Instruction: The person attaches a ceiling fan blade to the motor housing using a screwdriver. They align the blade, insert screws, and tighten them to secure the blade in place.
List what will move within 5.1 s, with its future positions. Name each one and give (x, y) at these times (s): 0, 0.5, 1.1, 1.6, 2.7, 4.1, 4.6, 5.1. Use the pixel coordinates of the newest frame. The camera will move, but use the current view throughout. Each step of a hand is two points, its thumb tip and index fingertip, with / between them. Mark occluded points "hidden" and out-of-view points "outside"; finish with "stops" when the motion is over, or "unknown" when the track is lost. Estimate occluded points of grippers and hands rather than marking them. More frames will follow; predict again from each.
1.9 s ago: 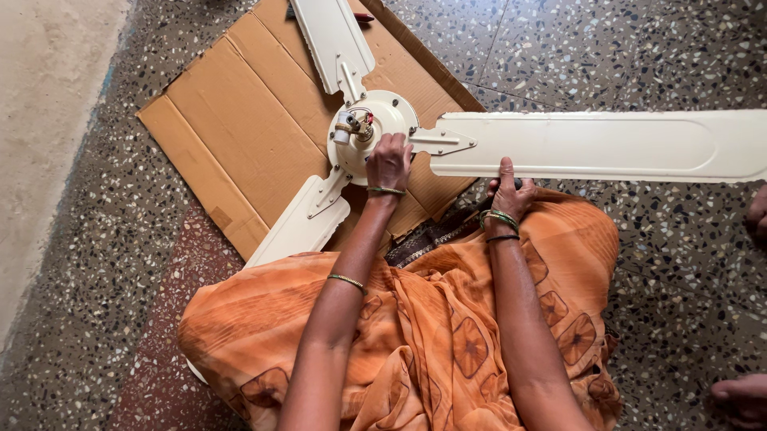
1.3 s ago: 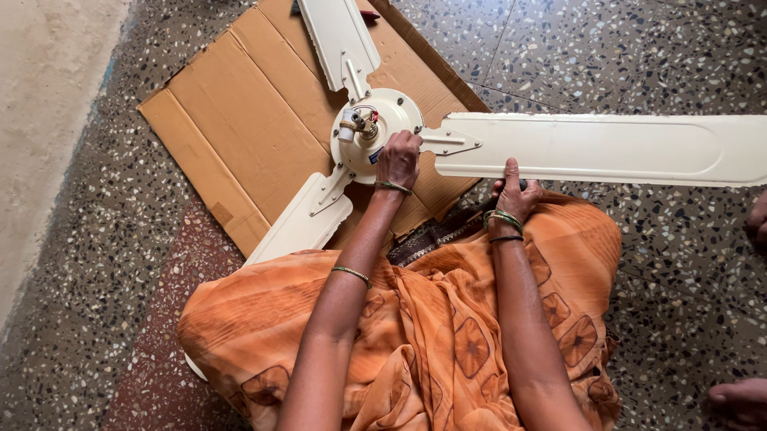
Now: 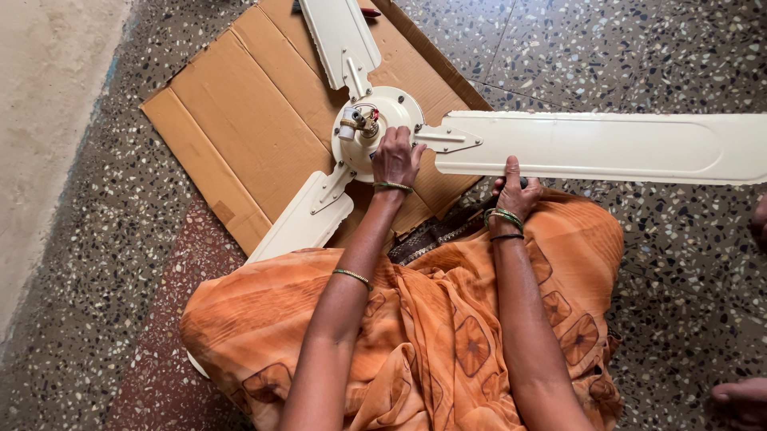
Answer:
left hand: (420, 147)/(407, 138) (417, 144)/(418, 133) (419, 145)/(408, 139) (419, 145)/(413, 134) (413, 142)/(414, 136) (415, 123)/(419, 125) (423, 126)/(414, 122) (423, 126)/(411, 121)

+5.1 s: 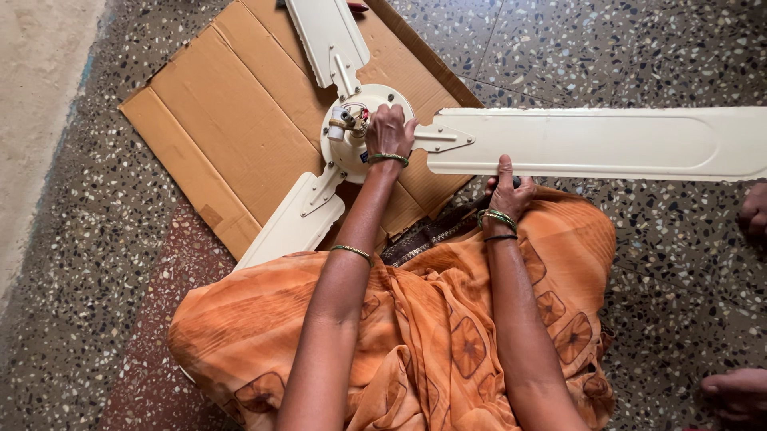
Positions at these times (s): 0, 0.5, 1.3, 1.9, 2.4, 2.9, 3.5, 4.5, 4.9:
black-handled screwdriver: (515, 181) (516, 182) (516, 182) (516, 183) (518, 182) (519, 181) hidden (527, 196) (472, 219)
cream fan blade: (602, 142) (603, 143) (602, 144) (602, 144) (603, 145) (606, 145) (610, 144) (602, 161) (583, 154)
left hand: (412, 123)/(400, 118) (403, 127)/(407, 122) (401, 125)/(406, 116) (402, 125)/(407, 121) (412, 124)/(406, 121) (409, 123)/(403, 119) (408, 122)/(409, 111) (443, 157)/(459, 154) (443, 151)/(458, 161)
right hand: (506, 154)/(509, 175) (505, 156)/(506, 175) (506, 155)/(511, 178) (506, 156)/(512, 178) (507, 156)/(511, 178) (508, 155)/(513, 176) (509, 154)/(513, 176) (511, 173)/(513, 186) (467, 185)/(465, 192)

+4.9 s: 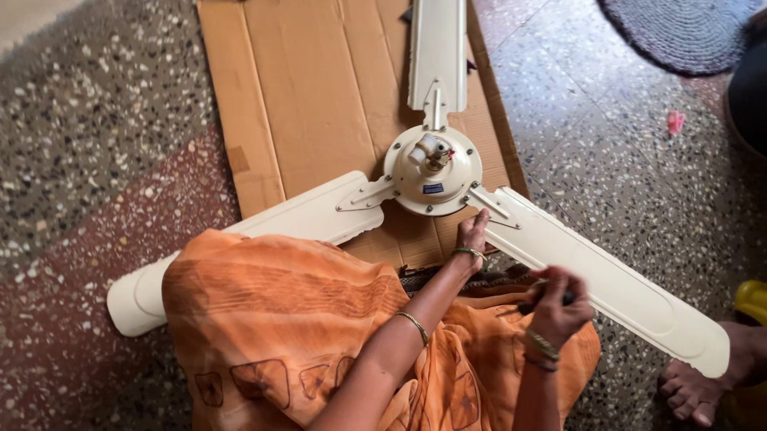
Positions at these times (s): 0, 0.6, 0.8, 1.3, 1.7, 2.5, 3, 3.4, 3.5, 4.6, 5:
black-handled screwdriver: (545, 296) (488, 177) (478, 173) (477, 174) (463, 169) (476, 170) (474, 172) (478, 170) (469, 170) (477, 173) (485, 175)
cream fan blade: (599, 278) (611, 260) (609, 254) (610, 253) (618, 258) (619, 257) (622, 260) (619, 262) (619, 263) (622, 263) (630, 263)
left hand: (484, 209)/(492, 225) (490, 205)/(497, 221) (490, 202)/(497, 219) (492, 203)/(503, 215) (495, 203)/(501, 222) (492, 204)/(503, 213) (494, 203)/(500, 218) (494, 203)/(501, 217) (495, 202)/(499, 218) (497, 203)/(504, 215) (497, 202)/(507, 213)
right hand: (558, 267)/(548, 271) (501, 141)/(497, 143) (487, 139)/(484, 142) (480, 140)/(477, 144) (459, 169)/(449, 150) (467, 175)/(468, 153) (466, 180)/(474, 155) (467, 177)/(482, 157) (466, 178)/(469, 151) (472, 178)/(479, 169) (478, 183)/(491, 160)

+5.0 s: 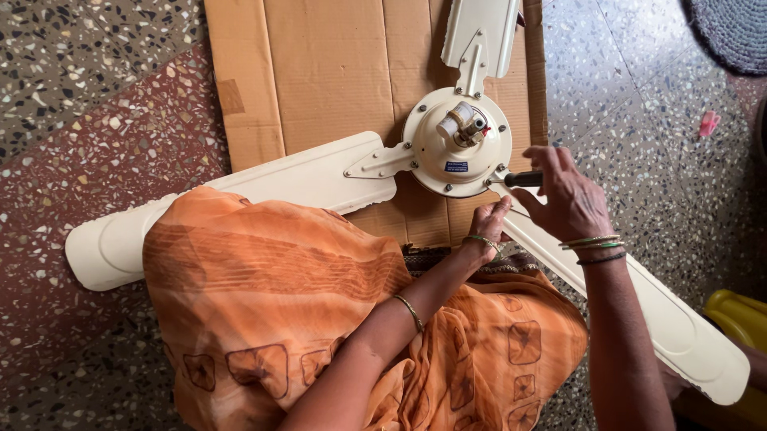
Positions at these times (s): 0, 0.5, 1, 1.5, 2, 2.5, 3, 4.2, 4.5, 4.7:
black-handled screwdriver: (523, 180) (516, 183) (515, 183) (510, 186) (520, 185) (534, 172) (533, 173) (525, 162) stops
cream fan blade: (628, 287) (624, 289) (629, 290) (623, 286) (619, 282) (631, 285) (630, 285) (637, 286) (643, 289) (646, 290)
right hand: (513, 187)/(533, 164) (498, 182)/(537, 190) (512, 195)/(517, 179) (503, 191)/(519, 191) (511, 179)/(522, 197) (533, 183)/(537, 166) (533, 181)/(536, 168) (522, 157)/(546, 154) (523, 153)/(541, 156) (525, 155)/(547, 155)

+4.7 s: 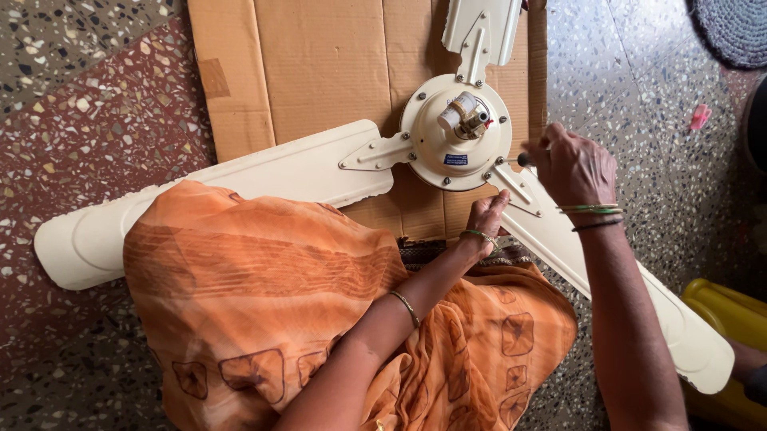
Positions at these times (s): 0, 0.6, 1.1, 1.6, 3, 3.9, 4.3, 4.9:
black-handled screwdriver: (526, 159) (528, 158) (517, 157) (524, 159) hidden (549, 186) (578, 202) (571, 199)
cream fan blade: (640, 287) (638, 292) (625, 288) (619, 284) (534, 274) (560, 287) (563, 295) (557, 289)
small metal screw: (500, 160) (496, 161) (494, 162) (498, 162) hidden (536, 183) hidden hidden
left hand: (505, 192)/(512, 207) (502, 191)/(506, 207) (498, 193)/(501, 210) (497, 194)/(505, 207) (440, 206)/(440, 197) (476, 199)/(477, 206) (478, 210)/(483, 219) (478, 207)/(479, 216)
right hand: (528, 150)/(551, 151) (517, 162)/(537, 140) (511, 154)/(536, 149) (520, 163)/(530, 151) (531, 172)/(540, 164) (546, 183)/(565, 180) (571, 204)/(589, 197) (563, 201)/(583, 199)

